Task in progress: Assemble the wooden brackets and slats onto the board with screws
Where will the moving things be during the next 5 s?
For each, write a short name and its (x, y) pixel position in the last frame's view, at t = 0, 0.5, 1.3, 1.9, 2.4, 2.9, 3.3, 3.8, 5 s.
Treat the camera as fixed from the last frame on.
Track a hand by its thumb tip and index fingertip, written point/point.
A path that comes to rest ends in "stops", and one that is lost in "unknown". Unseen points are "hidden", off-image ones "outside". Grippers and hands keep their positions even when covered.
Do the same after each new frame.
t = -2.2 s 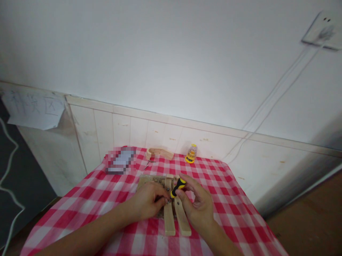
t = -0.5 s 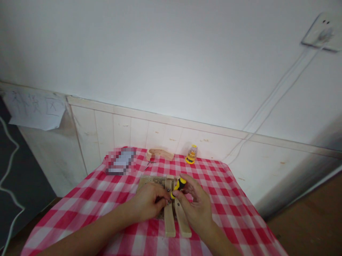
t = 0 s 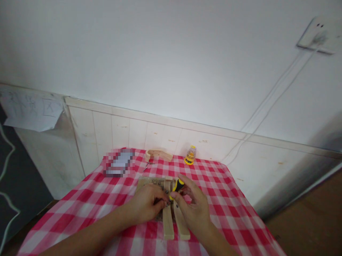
yellow and black screwdriver: (177, 188) (176, 189) (177, 188) (177, 189) (176, 187) (177, 187) (178, 186) (180, 179) (176, 180)
left hand: (163, 202)/(166, 208) (163, 202)/(166, 208) (164, 203)/(167, 208) (163, 203)/(166, 210) (163, 204)/(169, 207) (164, 203)/(169, 205) (164, 203)/(168, 206) (165, 192)/(166, 191) (165, 190)/(171, 195)
right hand: (175, 191)/(178, 176) (177, 193)/(178, 178) (176, 191)/(179, 176) (178, 193)/(179, 177) (178, 191)/(179, 175) (176, 190)/(178, 174) (174, 190)/(179, 175) (179, 182)/(183, 170) (176, 184)/(176, 170)

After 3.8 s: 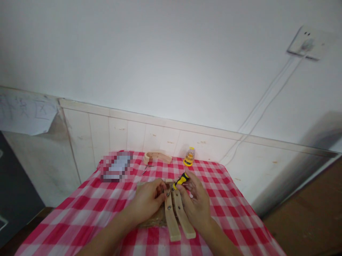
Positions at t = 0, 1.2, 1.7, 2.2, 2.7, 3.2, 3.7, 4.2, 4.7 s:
yellow and black screwdriver: (181, 181) (176, 182) (176, 182) (171, 179) (171, 178) (176, 181) (175, 180) (176, 180) (174, 182)
left hand: (165, 195)/(166, 193) (166, 192)/(171, 198) (166, 192)/(171, 198) (164, 193)/(169, 199) (165, 193)/(168, 199) (165, 193)/(168, 198) (164, 193)/(167, 198) (164, 193)/(167, 198) (165, 193)/(169, 196)
right hand: (180, 185)/(184, 172) (177, 186)/(176, 173) (177, 186)/(175, 173) (173, 181)/(169, 168) (171, 179)/(167, 171) (177, 182)/(173, 170) stops

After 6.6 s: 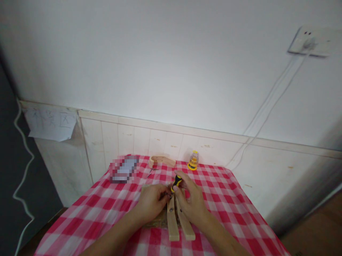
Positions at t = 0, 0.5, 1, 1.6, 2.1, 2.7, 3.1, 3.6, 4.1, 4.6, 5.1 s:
left hand: (169, 194)/(171, 197) (168, 194)/(172, 197) (168, 194)/(171, 197) (164, 195)/(169, 201) (165, 194)/(170, 201) (164, 193)/(171, 198) (165, 192)/(169, 196) (165, 195)/(170, 195) (165, 195)/(170, 196) (165, 197)/(169, 197) (169, 207)/(173, 213)

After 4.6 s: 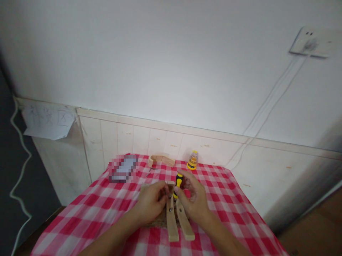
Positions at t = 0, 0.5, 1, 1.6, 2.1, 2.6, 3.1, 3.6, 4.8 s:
yellow and black screwdriver: (177, 186) (176, 189) (175, 191) (174, 190) (178, 195) stops
left hand: (165, 196)/(168, 196) (168, 207)/(172, 212) (167, 208)/(171, 212) (166, 208)/(171, 211) (167, 208)/(173, 210) stops
right hand: (178, 185)/(177, 172) (177, 189)/(176, 176) (176, 191)/(172, 180) (175, 191)/(171, 181) (180, 196)/(177, 183) (175, 197)/(180, 185) (181, 196)/(177, 182) (180, 194)/(180, 181) (180, 196)/(178, 184)

